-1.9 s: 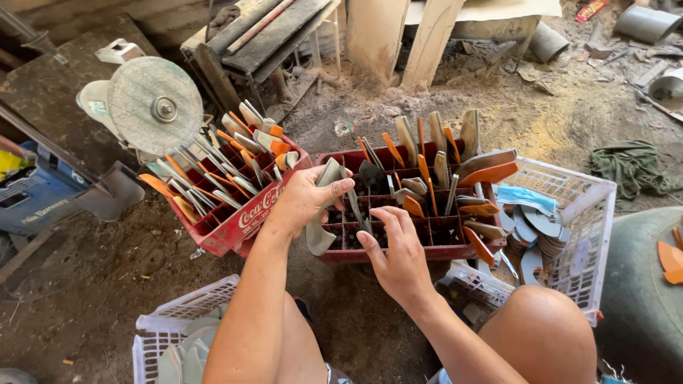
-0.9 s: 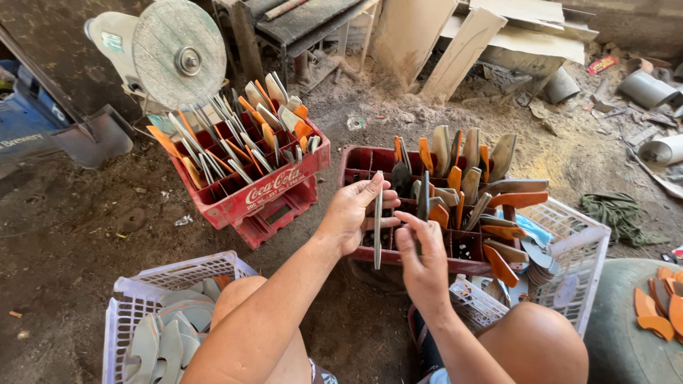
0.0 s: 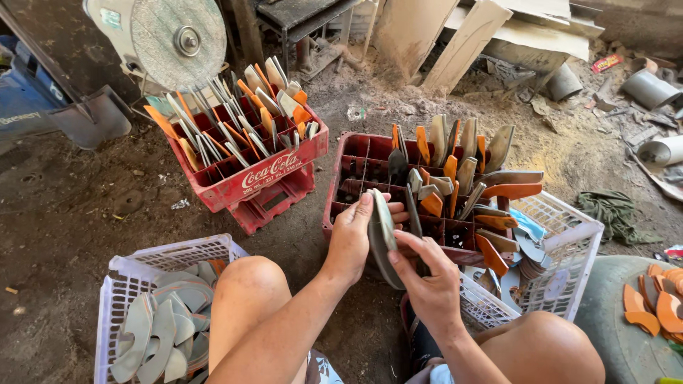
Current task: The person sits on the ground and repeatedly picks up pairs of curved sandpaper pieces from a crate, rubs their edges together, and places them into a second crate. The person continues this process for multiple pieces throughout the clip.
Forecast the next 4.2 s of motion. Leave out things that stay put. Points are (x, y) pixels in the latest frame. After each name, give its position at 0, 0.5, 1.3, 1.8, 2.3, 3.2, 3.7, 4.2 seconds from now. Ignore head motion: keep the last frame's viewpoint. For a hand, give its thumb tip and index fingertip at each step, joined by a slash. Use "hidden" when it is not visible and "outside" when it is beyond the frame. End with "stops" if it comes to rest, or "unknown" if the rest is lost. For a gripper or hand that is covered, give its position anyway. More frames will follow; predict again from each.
dark grey curved piece: (413, 215) (456, 214) (414, 224) (400, 233) (399, 234) (379, 233) stops
light grey curved piece: (381, 242) (368, 239) (379, 257) (377, 257) (379, 259) (363, 252) stops
light grey curved piece: (386, 233) (433, 228) (393, 228) hidden hidden hidden hidden hidden
left hand: (362, 197)/(387, 200) (355, 194)/(378, 198) (385, 200)/(404, 195) (386, 211)/(410, 200) (389, 216)/(410, 200) (354, 194)/(382, 180) stops
right hand: (392, 256)/(396, 233) (447, 244)/(450, 221) (409, 253)/(425, 226) (385, 265)/(408, 234) (394, 266)/(408, 238) (386, 275)/(408, 238) (383, 276)/(402, 241) (386, 273)/(402, 241)

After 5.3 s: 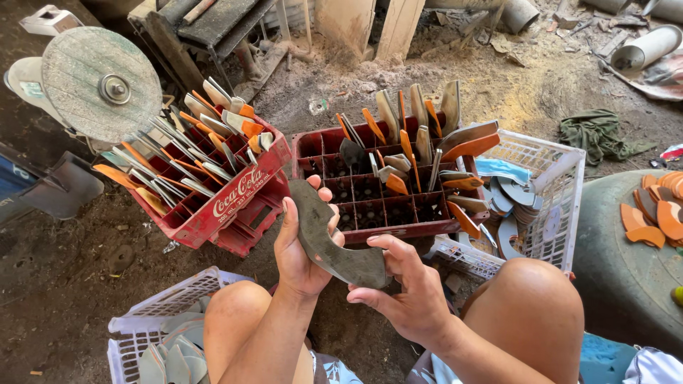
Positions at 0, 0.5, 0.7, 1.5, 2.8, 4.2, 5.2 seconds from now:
dark grey curved piece: (324, 247) (321, 245) (325, 246) (336, 229) (287, 213) (350, 223) (352, 223)
light grey curved piece: hidden hidden hidden (319, 261) (395, 195) (360, 218) (360, 218)
left hand: (284, 200)/(314, 180) (273, 207)/(306, 181) (274, 214)/(309, 184) (304, 227)/(342, 196) (255, 197)/(291, 169) (334, 215)/(374, 197) (340, 216)/(374, 198)
right hand: (352, 295)/(372, 239) (373, 276)/(376, 229) (377, 269)/(375, 236) (385, 264)/(368, 237) (387, 249)/(393, 222) (361, 269)/(371, 235) (359, 269)/(365, 234)

